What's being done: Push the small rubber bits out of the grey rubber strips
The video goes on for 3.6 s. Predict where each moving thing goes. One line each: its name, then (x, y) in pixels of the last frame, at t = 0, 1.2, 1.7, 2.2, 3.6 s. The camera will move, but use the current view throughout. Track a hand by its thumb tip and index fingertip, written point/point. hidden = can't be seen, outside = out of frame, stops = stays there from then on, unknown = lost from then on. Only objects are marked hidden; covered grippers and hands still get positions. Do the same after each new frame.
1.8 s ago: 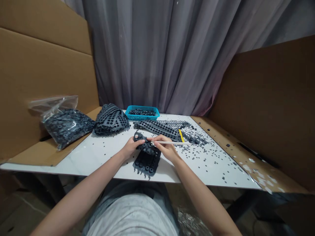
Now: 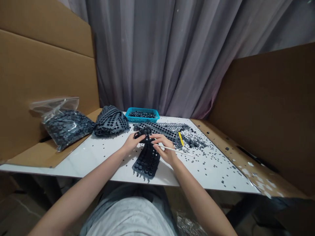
thin white stick: (175, 150) (181, 163) (181, 163) (180, 166) (182, 173)
left hand: (147, 135)/(146, 135) (146, 152)/(139, 139) stops
right hand: (156, 145)/(153, 144) (161, 158)/(158, 157) (162, 158)/(159, 158) (161, 158)/(158, 157) (162, 157)/(158, 154)

